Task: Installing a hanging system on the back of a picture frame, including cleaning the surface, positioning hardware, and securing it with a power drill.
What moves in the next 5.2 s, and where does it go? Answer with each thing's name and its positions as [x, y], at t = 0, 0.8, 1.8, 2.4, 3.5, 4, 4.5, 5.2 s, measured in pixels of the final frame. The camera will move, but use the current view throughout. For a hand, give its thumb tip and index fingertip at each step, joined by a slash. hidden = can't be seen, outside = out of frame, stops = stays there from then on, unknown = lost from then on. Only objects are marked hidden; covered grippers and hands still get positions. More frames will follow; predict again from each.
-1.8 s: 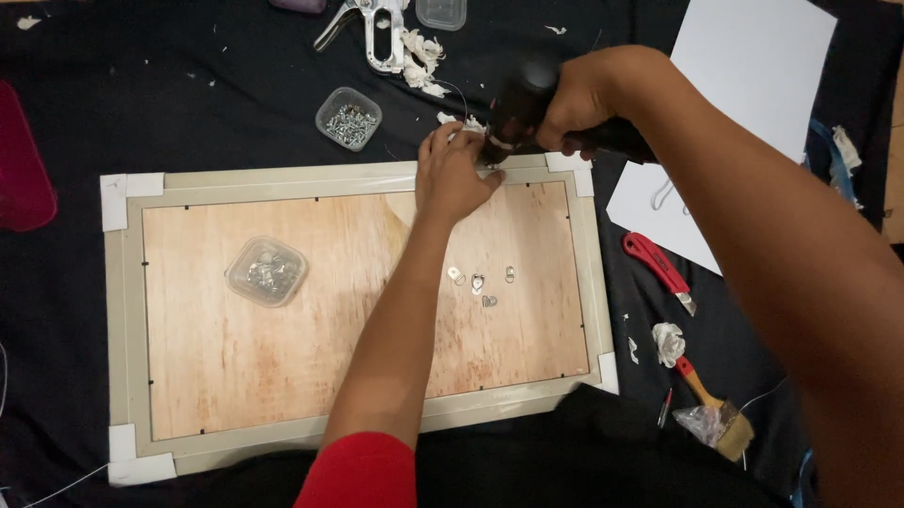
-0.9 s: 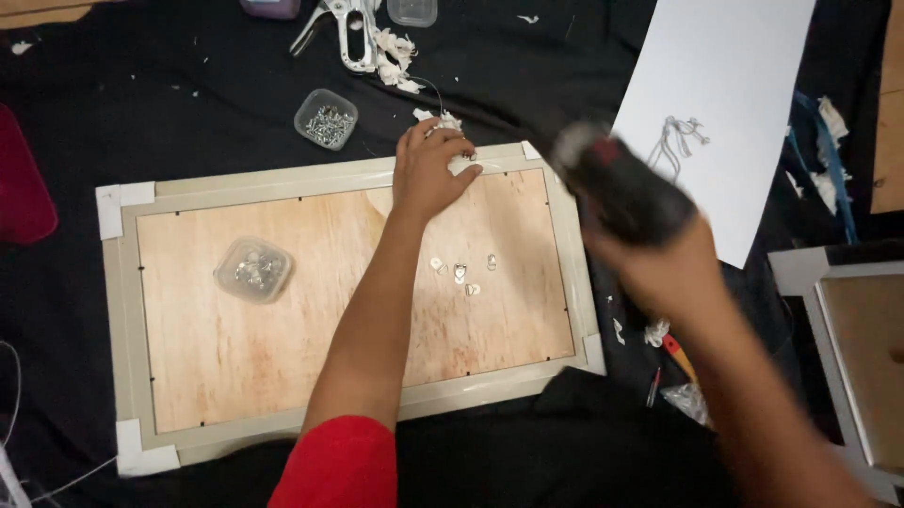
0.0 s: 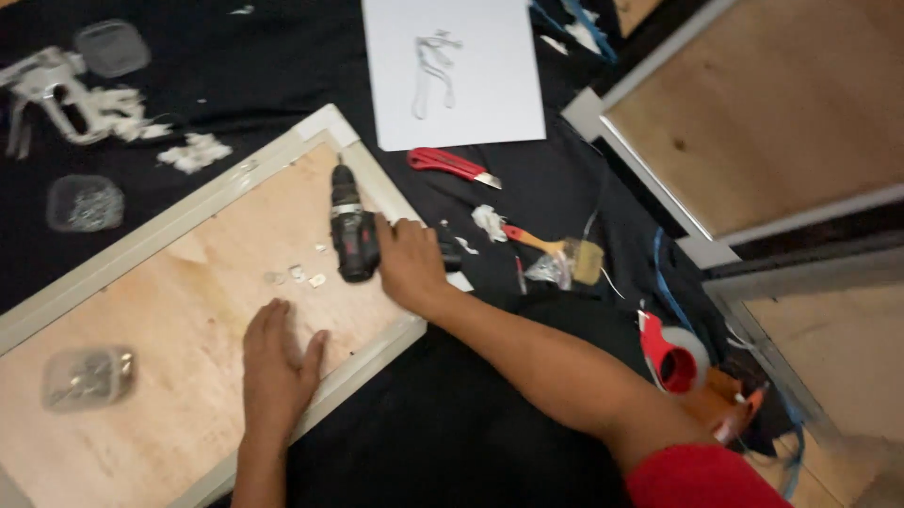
black cordless drill: [364, 237] [368, 242] [374, 231] [374, 225] [478, 143] [477, 143] [477, 152] [477, 152]
long steel ruler: hidden outside outside outside hidden hidden hidden [355, 333]
red utility knife: [452, 165] [453, 160] [445, 270] [489, 227] stops
left hand: [324, 335]/[288, 305] [309, 318]/[287, 293] [385, 380]/[342, 295] outside unknown
right hand: [385, 263]/[380, 213] [454, 175]/[474, 162] [397, 246]/[394, 231] [383, 285]/[420, 253] [463, 184]/[507, 155] [466, 154]/[493, 131] [379, 228]/[366, 211] [395, 246]/[374, 228]

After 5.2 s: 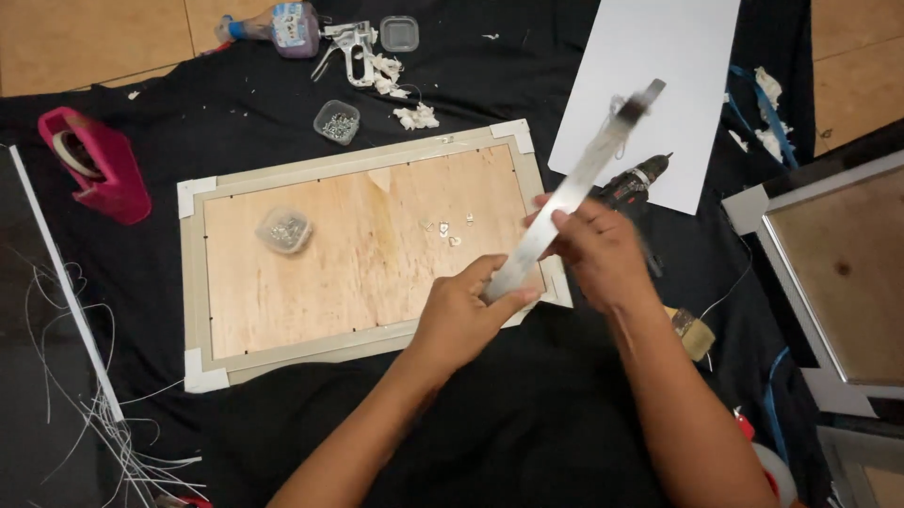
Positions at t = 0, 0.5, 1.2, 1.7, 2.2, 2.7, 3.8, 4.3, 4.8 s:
long steel ruler: [572, 193] [613, 170] [589, 108] [598, 94] [606, 102] [607, 99] [631, 96] [629, 94] [633, 108]
left hand: [534, 297]/[510, 264] [407, 320]/[406, 301] [417, 216]/[419, 202] [399, 176]/[403, 196] [447, 152]/[431, 150] [459, 154]/[436, 143] [463, 152]/[441, 144] [463, 152]/[442, 144] [466, 258]/[459, 268]
right hand: [554, 215]/[538, 201] [661, 140]/[654, 142] [666, 91]/[656, 93] [622, 95]/[619, 104] [643, 113]/[653, 110] [641, 111]/[656, 111] [639, 116]/[661, 112] [637, 114]/[660, 112] [571, 146]/[567, 135]

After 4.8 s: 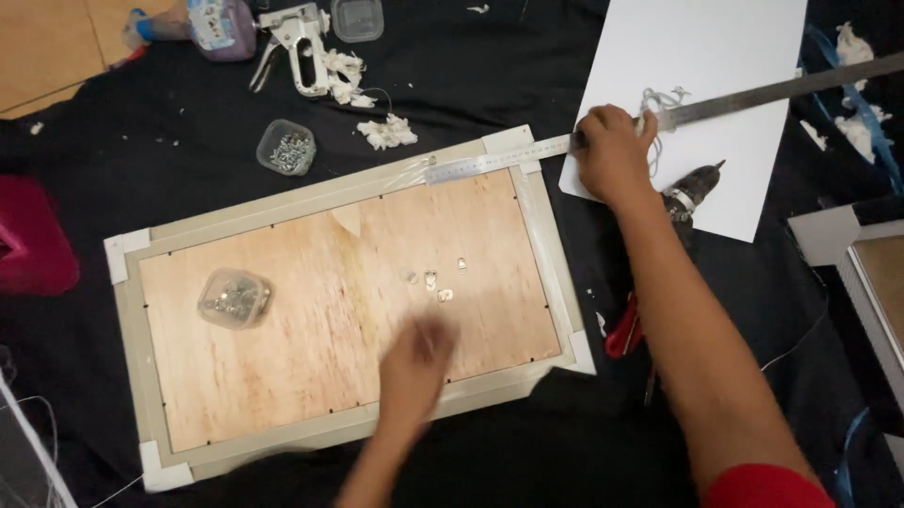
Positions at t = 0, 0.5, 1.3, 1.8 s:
black cordless drill: [684, 205] [684, 205] [684, 205] [708, 346]
long steel ruler: [675, 116] [656, 197] [738, 351] [733, 344]
beige picture frame with plywood back: [346, 310] [333, 314] [318, 347] [318, 347]
left hand: [454, 330]/[447, 337] [423, 410]/[447, 417] [467, 450]/[471, 439] [455, 444]/[458, 441]
right hand: [587, 152]/[581, 137] [559, 237]/[550, 233] [646, 391]/[642, 334] [697, 403]/[734, 375]

